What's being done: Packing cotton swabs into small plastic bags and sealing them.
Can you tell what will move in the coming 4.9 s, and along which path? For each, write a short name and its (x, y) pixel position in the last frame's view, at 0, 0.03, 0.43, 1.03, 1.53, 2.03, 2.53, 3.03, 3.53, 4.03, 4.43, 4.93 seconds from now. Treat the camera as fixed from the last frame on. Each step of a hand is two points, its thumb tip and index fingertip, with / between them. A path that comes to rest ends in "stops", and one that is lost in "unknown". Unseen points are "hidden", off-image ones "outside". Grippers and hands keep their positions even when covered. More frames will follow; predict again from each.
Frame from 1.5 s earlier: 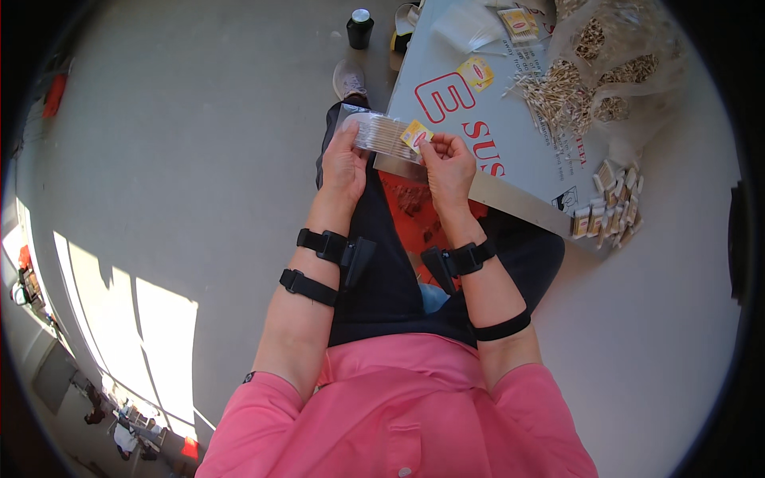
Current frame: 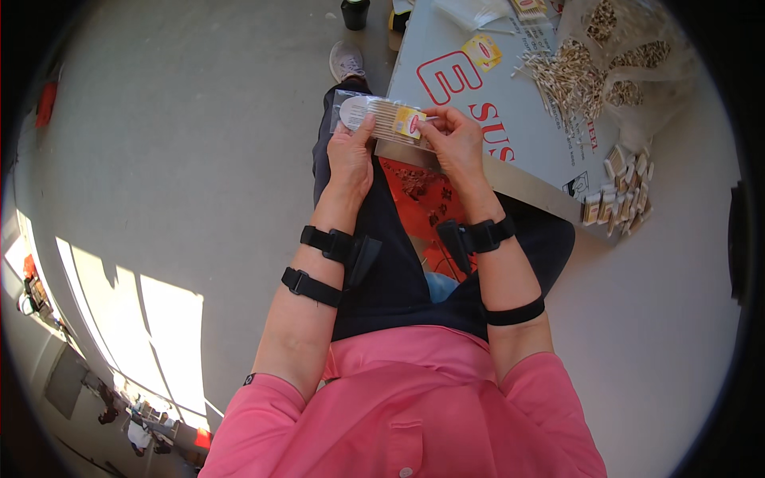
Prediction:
yellow label card with red logo: (409, 123) (408, 122) (402, 119) (399, 119) (399, 122) stops
left hand: (370, 113)/(365, 101) (369, 113)/(365, 101) (369, 112)/(365, 103) (346, 96)/(358, 91) (360, 96)/(361, 95) (346, 104)/(358, 93) (354, 104)/(359, 94) (362, 106)/(363, 95) (355, 103)/(359, 94) (357, 96)/(360, 95) (358, 97)/(360, 96) (365, 98)/(357, 95)
right hand: (417, 124)/(422, 115) (416, 124)/(421, 115) (407, 119)/(421, 117) (447, 117)/(449, 93) (432, 115)/(439, 89) (443, 122)/(450, 96) (434, 121)/(440, 95) (429, 140)/(442, 114) (432, 117)/(446, 91) (432, 115)/(444, 90) (430, 116)/(445, 89) (438, 117)/(445, 91)

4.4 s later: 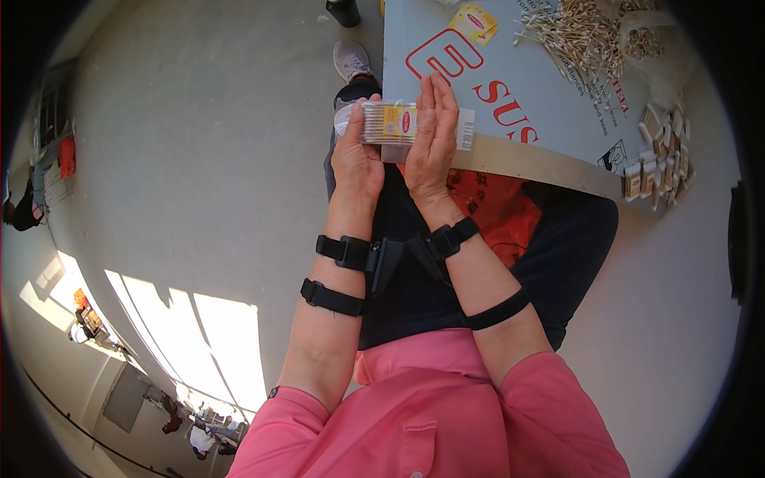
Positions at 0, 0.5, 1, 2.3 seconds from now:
left hand: (354, 103)/(360, 99) (362, 102)/(358, 98) (357, 108)/(355, 98) (329, 126)/(346, 113)
right hand: (430, 109)/(441, 75) (440, 108)/(443, 77) (452, 140)/(457, 105) (474, 147)/(477, 119)

